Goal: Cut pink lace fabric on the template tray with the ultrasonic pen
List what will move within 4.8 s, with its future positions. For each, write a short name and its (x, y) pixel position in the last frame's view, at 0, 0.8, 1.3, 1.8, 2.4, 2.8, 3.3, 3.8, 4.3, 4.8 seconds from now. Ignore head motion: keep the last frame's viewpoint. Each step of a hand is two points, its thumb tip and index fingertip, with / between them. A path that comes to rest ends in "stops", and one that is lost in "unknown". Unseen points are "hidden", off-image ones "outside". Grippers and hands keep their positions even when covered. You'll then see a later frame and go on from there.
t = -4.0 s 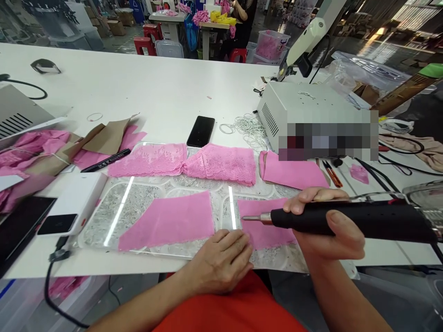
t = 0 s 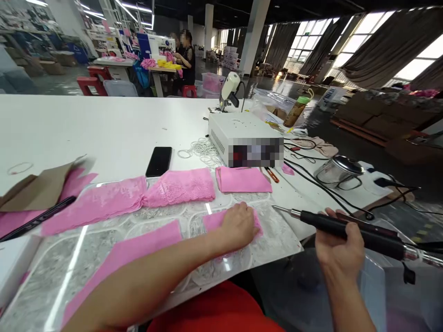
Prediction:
black ultrasonic pen: (352, 233) (301, 231) stops
lined pink lace piece: (228, 224) (161, 254) (154, 257) (143, 259) (145, 269) (140, 261) (95, 191) (99, 206) stops
lined pink lace piece: (128, 254) (128, 254) (128, 254) (128, 254) (127, 291) (121, 278) (86, 199) hidden hidden hidden
sheer pink lace piece: hidden hidden hidden hidden hidden hidden hidden (178, 192) (170, 196) (134, 247)
left hand: (257, 229)/(250, 219) (119, 268)/(118, 266) (100, 292)/(115, 275) (90, 295)/(107, 274) (77, 330)/(90, 305) (67, 299)/(81, 302) (43, 218)/(51, 222) (156, 203)/(170, 196) (160, 187)/(162, 190) (84, 272)/(99, 278)
right hand: (346, 222)/(342, 217) (207, 241)/(205, 237) (185, 227)/(185, 225) (182, 254)/(184, 260) (180, 278)/(178, 278) (167, 251)/(179, 255) (129, 184)/(129, 187) (197, 187)/(196, 189) (187, 200)/(187, 186) (181, 246)/(177, 255)

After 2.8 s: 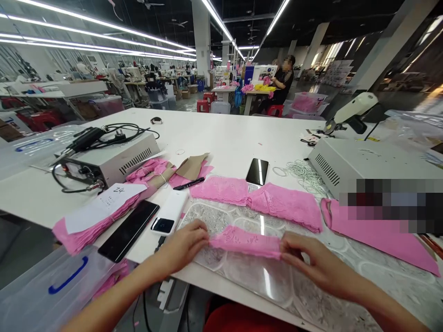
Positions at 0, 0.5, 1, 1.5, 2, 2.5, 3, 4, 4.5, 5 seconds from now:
lined pink lace piece: (246, 243) (220, 175) (218, 185) stops
lined pink lace piece: (246, 247) (221, 179) hidden hidden hidden hidden hidden hidden hidden hidden
sheer pink lace piece: hidden hidden (287, 201) (279, 202) (252, 229) (249, 239) stops
sheer pink lace piece: hidden hidden hidden hidden hidden (290, 199) (290, 199) (290, 199) (292, 206) (309, 190)
left hand: (206, 237)/(208, 244) (199, 180)/(198, 185) (259, 202)/(272, 201) (273, 190)/(270, 193) (213, 226)/(220, 236) (254, 211)/(255, 210) (260, 207)/(257, 205) (260, 201)/(260, 201) (276, 199)/(275, 201) (314, 209)/(293, 205)
right hand: (277, 250)/(285, 261) (246, 178)/(246, 180) (305, 205)/(299, 206) (289, 212)/(290, 199) (284, 254)/(277, 259) (272, 210)/(270, 211) (275, 205)/(276, 212) (276, 204)/(280, 213) (278, 190)/(280, 196) (313, 180)/(314, 178)

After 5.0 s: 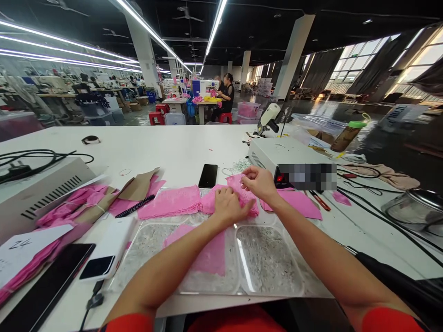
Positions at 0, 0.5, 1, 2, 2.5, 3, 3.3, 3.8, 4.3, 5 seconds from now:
sheer pink lace piece: (241, 187) (284, 232) (283, 251) (282, 253) (282, 253) (282, 253) (282, 253) hidden hidden hidden
plain pink fabric piece: hidden hidden hidden (294, 197) (294, 198) (296, 248) (294, 250) (301, 250) (296, 252) (295, 250)
left hand: (251, 201)/(238, 202) (254, 240)/(255, 243) (257, 248)/(255, 253) unknown
right hand: (242, 178)/(243, 177) (318, 235)/(325, 250) (322, 257)/(324, 261) (293, 209)/(290, 207) (301, 212)/(296, 208) (324, 265)/(309, 261) (331, 272)/(313, 266) (279, 276)/(275, 279) (269, 271)/(268, 278) (292, 273)/(288, 273)

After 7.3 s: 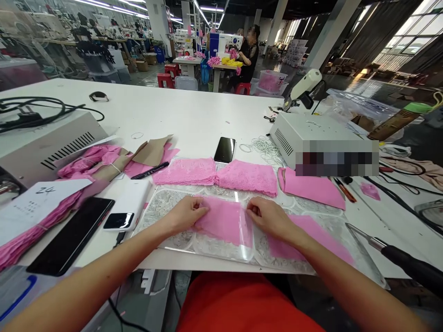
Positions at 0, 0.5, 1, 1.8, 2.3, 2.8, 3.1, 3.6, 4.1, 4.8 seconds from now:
plain pink fabric piece: (311, 238) (311, 238) (311, 238) (311, 238) (311, 238) (318, 230) (318, 232) (313, 233) (304, 233) (299, 233)
plain pink fabric piece: (223, 219) (215, 218) (213, 218) (217, 217) (217, 206) stops
left hand: (214, 212)/(206, 216) (199, 212)/(191, 217) (193, 207)/(189, 216) (203, 226)/(210, 210) (217, 229)/(230, 216) (285, 245)/(298, 233) (291, 244)/(306, 234) (291, 243)/(303, 230) (290, 233)/(298, 220) (291, 230)/(304, 223)
right hand: (252, 211)/(250, 214) (245, 219)/(242, 221) (243, 233)/(242, 238) (243, 206)/(240, 206) (277, 207)/(270, 205) (366, 247)/(355, 243) (359, 251)/(353, 251) (356, 247)/(355, 254) (354, 244)/(353, 249) (362, 253)/(346, 246)

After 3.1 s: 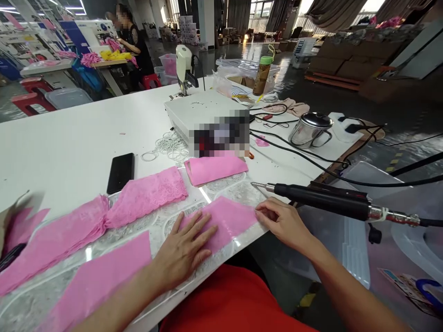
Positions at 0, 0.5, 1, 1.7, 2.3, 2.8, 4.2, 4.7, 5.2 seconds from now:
black ultrasonic pen: (324, 199) (324, 199) (324, 199) (324, 199) (324, 199) (325, 204) (350, 202) (348, 202) (275, 218)
left hand: (209, 249)/(219, 227) (210, 246)/(217, 223) (207, 236)/(212, 215) (206, 232)/(216, 215) (205, 226)/(214, 212) (216, 236)/(228, 220) (217, 241)/(229, 224) (219, 247)/(228, 225) (179, 261)/(197, 247)
right hand: (259, 212)/(257, 214) (256, 210)/(257, 216) (256, 207)/(257, 212) (261, 213)/(252, 212) (263, 212)/(253, 209) (290, 211)/(301, 196) (330, 202)/(320, 196) (328, 201)/(320, 194) (299, 190)/(289, 184)

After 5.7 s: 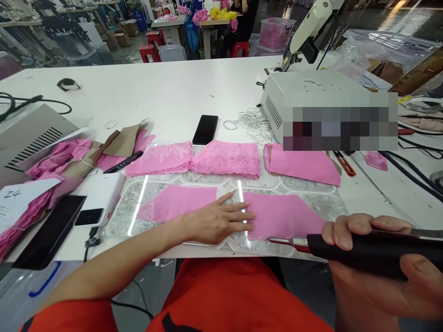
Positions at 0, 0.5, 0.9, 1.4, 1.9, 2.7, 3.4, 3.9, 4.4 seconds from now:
black ultrasonic pen: (391, 253) (417, 261) (385, 260) (372, 265) (324, 250) (256, 235) (249, 230) (206, 222) (227, 216)
left hand: (236, 228)/(252, 230) (232, 230)/(251, 230) (234, 231)/(252, 232) (235, 233)/(252, 233) (196, 219)/(214, 213) (193, 237)/(206, 220) (169, 223)/(188, 213) (143, 214)/(165, 206) (145, 217)/(163, 213)
right hand: (404, 248)/(378, 224) (404, 264)/(369, 231) (370, 267)/(346, 238) (349, 262)/(335, 244) (350, 253)/(333, 231) (265, 235)/(258, 215) (270, 226)/(262, 210) (231, 210)/(229, 202) (248, 203)/(246, 194)

